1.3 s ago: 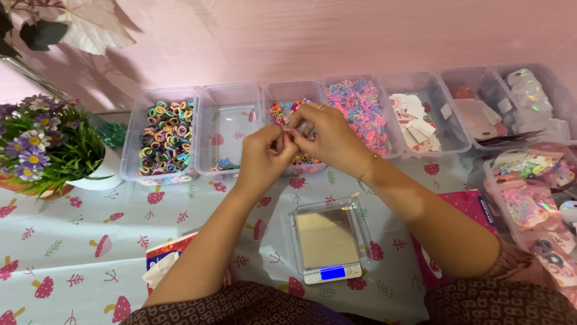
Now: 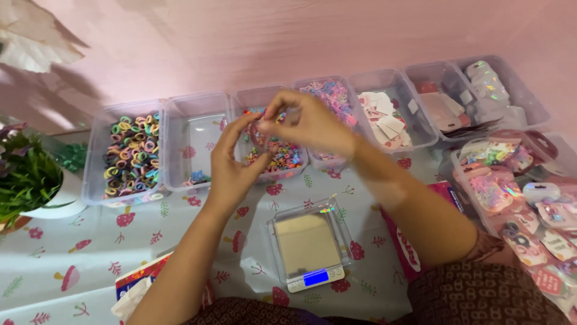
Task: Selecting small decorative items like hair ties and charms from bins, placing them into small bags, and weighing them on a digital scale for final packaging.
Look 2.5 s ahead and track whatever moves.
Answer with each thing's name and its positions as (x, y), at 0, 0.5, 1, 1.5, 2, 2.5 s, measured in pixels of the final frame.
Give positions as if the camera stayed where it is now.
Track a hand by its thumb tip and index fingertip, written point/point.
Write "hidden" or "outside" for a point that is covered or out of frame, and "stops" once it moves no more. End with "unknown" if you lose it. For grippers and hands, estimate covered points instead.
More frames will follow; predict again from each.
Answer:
right hand: (265, 129)/(266, 117) (375, 122)/(381, 102) (376, 118)/(378, 102) (394, 106)/(390, 92) (370, 107)/(369, 103) (395, 102)/(393, 83)

